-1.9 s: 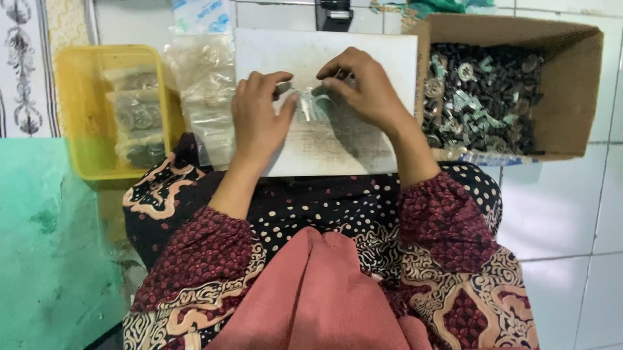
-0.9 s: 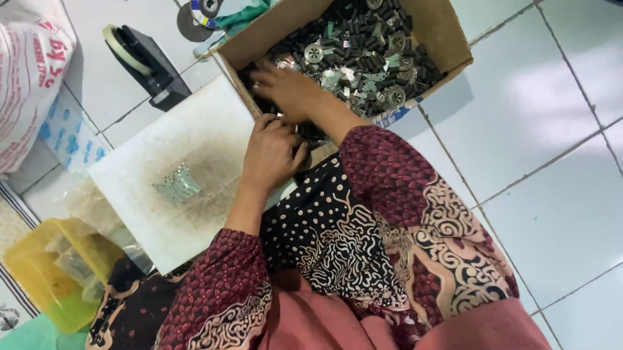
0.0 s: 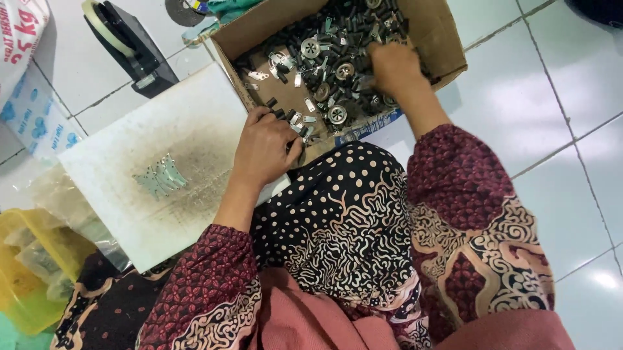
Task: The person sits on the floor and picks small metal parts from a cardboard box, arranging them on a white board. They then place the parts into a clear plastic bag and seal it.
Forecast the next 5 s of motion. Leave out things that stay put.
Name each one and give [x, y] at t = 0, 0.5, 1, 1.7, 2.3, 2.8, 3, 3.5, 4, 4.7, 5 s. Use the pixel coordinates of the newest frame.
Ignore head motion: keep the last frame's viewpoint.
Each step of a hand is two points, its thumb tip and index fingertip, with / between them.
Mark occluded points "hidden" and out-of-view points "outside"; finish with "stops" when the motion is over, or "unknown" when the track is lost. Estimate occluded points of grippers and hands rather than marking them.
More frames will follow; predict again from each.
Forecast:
left hand: [299, 135]/[291, 146] [299, 134]/[292, 143] [302, 128]/[290, 90] [293, 127]/[300, 120] stops
right hand: [372, 86]/[377, 65] [322, 63]/[314, 58] [314, 105]/[315, 104] [348, 77]/[343, 32] [349, 98]/[316, 59] [376, 77]/[387, 82] [352, 99]/[354, 103] [341, 78]/[331, 75] [295, 71]/[285, 29] [370, 90]/[371, 81] [309, 76]/[308, 65]

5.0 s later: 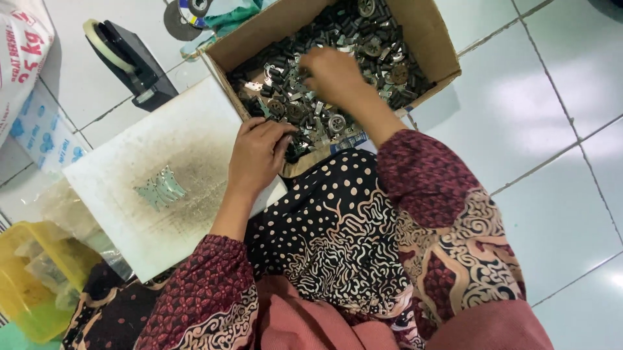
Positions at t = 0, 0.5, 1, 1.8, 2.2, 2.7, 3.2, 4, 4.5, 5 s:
left hand: [290, 137]/[295, 130] [287, 137]/[293, 131] [275, 129]/[277, 125] [281, 133]/[281, 126] [288, 137]/[289, 132] [289, 137]/[290, 132] [288, 136]/[289, 132] [289, 138]/[291, 134] [212, 184]/[215, 170] [102, 218]/[81, 213]
right hand: [304, 85]/[303, 74] [344, 59]/[337, 62] [299, 140]/[284, 139] [339, 49]/[338, 45] [365, 31]/[367, 15] [342, 68]/[334, 58] [375, 71]/[357, 72] [330, 74]/[320, 65] [272, 101]/[264, 91] [125, 204]/[114, 197]

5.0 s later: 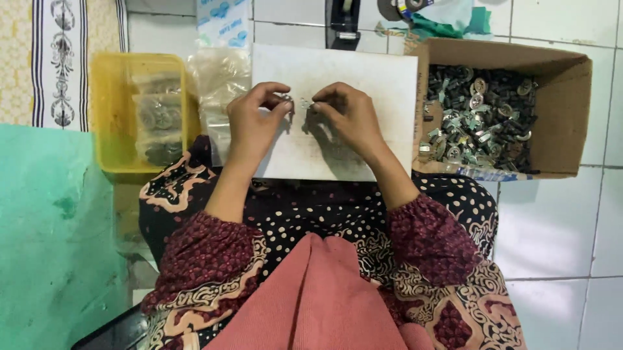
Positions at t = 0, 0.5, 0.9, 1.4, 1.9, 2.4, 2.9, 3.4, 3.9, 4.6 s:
bunch of flat silver metal plates: [306, 109] [306, 109] [306, 109] [321, 114] [326, 111] stops
left hand: [289, 106]/[287, 91] [287, 97]/[285, 90] [304, 102]/[301, 79] [303, 116]/[300, 93] [352, 131]/[347, 101] [443, 147]/[444, 139] [441, 141]/[440, 143] [439, 137]/[444, 134] [435, 138]/[440, 132] [454, 133]/[443, 130]
right hand: [315, 107]/[315, 96] [299, 96]/[301, 90] [331, 100]/[332, 86] [339, 114]/[341, 102] [388, 126]/[394, 110] [510, 132]/[518, 120] [469, 108]/[474, 102] [449, 132]/[451, 119] [424, 136]/[426, 134] [457, 132]/[454, 124]

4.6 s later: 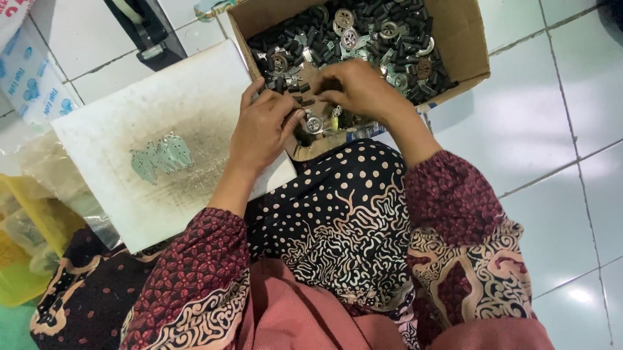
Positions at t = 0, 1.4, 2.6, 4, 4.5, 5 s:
left hand: [305, 111]/[296, 110] [207, 185]/[196, 187] [123, 192]/[116, 181] [270, 171]/[268, 153] [319, 131]/[306, 133] [318, 129]/[307, 137]
right hand: [321, 100]/[313, 92] [259, 117]/[254, 93] [148, 192]/[141, 176] [375, 105]/[376, 92] [363, 95]/[353, 89] [329, 75]/[324, 34]

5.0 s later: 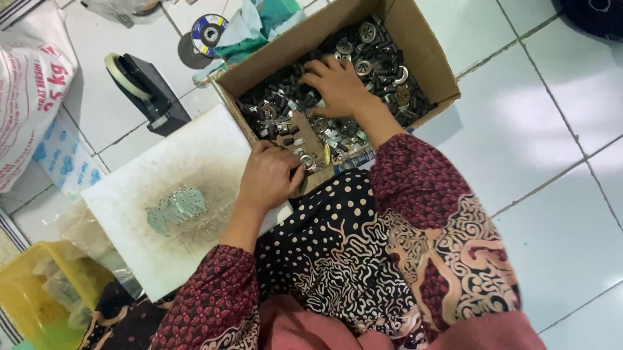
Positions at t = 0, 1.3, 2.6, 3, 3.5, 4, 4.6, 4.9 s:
right hand: [312, 113]/[302, 80] [333, 114]/[326, 105] [360, 110]/[355, 97] [391, 68]/[383, 52] [359, 76]/[355, 78] [378, 88]/[388, 90] [400, 89]/[376, 77] [398, 90]/[380, 75]

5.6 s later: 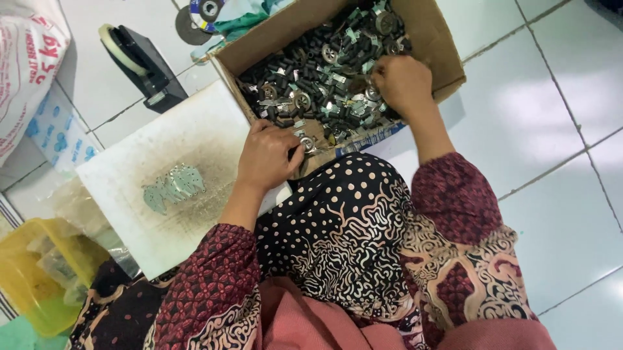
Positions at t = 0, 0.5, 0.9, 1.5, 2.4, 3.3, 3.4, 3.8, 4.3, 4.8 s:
bunch of flat silver metal plates: [173, 188] [173, 188] [173, 188] [173, 188] [173, 188] [173, 188] [173, 188] [148, 198] [132, 207] [141, 212]
small flat silver metal plate: hidden hidden [328, 110] [281, 155] [144, 273] [104, 230] [112, 219] [100, 212] [110, 212] [166, 229]
left hand: [303, 144]/[296, 156] [303, 144]/[295, 150] [304, 143]/[296, 150] [281, 164]/[279, 147] [145, 282]/[149, 273] [114, 237]/[94, 221] [120, 228]/[102, 213] [109, 218]/[93, 207] [118, 219]/[106, 208] [170, 240]/[158, 224]
right hand: [371, 75]/[374, 75] [340, 110]/[336, 104] [330, 116]/[330, 112] [284, 153]/[286, 148] [326, 160]/[331, 150] [185, 191]/[169, 181] [167, 199]/[161, 187] [134, 200]/[127, 193] [116, 206]/[117, 203] [180, 238]/[179, 225]

